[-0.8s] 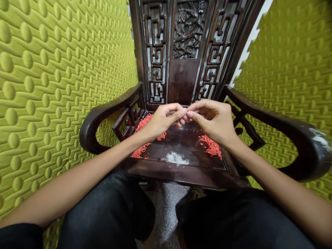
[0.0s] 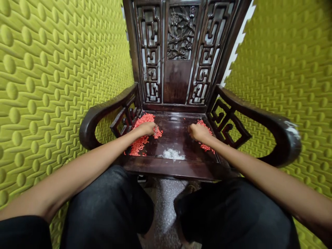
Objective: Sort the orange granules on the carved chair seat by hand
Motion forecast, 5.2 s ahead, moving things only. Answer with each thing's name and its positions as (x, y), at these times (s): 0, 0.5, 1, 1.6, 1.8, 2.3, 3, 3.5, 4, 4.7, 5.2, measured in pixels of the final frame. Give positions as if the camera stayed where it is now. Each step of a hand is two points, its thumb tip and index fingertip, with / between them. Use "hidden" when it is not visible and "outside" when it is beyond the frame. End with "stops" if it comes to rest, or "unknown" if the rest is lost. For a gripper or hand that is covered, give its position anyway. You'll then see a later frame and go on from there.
small orange granule: hidden hidden hidden hidden hidden hidden (166, 128) (175, 115) (177, 115) stops
tiny clear plastic piece: hidden hidden hidden hidden hidden hidden (172, 138) (182, 115) stops
left hand: (154, 135)/(156, 133) (158, 137)/(155, 137) (159, 138)/(156, 137) (159, 136)/(156, 135) (160, 135)/(157, 134) (159, 132)/(161, 133) (167, 131)/(166, 128) (176, 116)/(175, 114) (178, 117)/(176, 116) stops
right hand: (192, 136)/(188, 134) (171, 156)/(169, 153) (174, 153)/(171, 156) (176, 149)/(170, 151) (175, 148)/(170, 151) (170, 146)/(171, 149) (171, 140)/(171, 140) (180, 117)/(181, 114) (179, 116)/(179, 113) (179, 116)/(177, 115) (179, 116)/(178, 115)

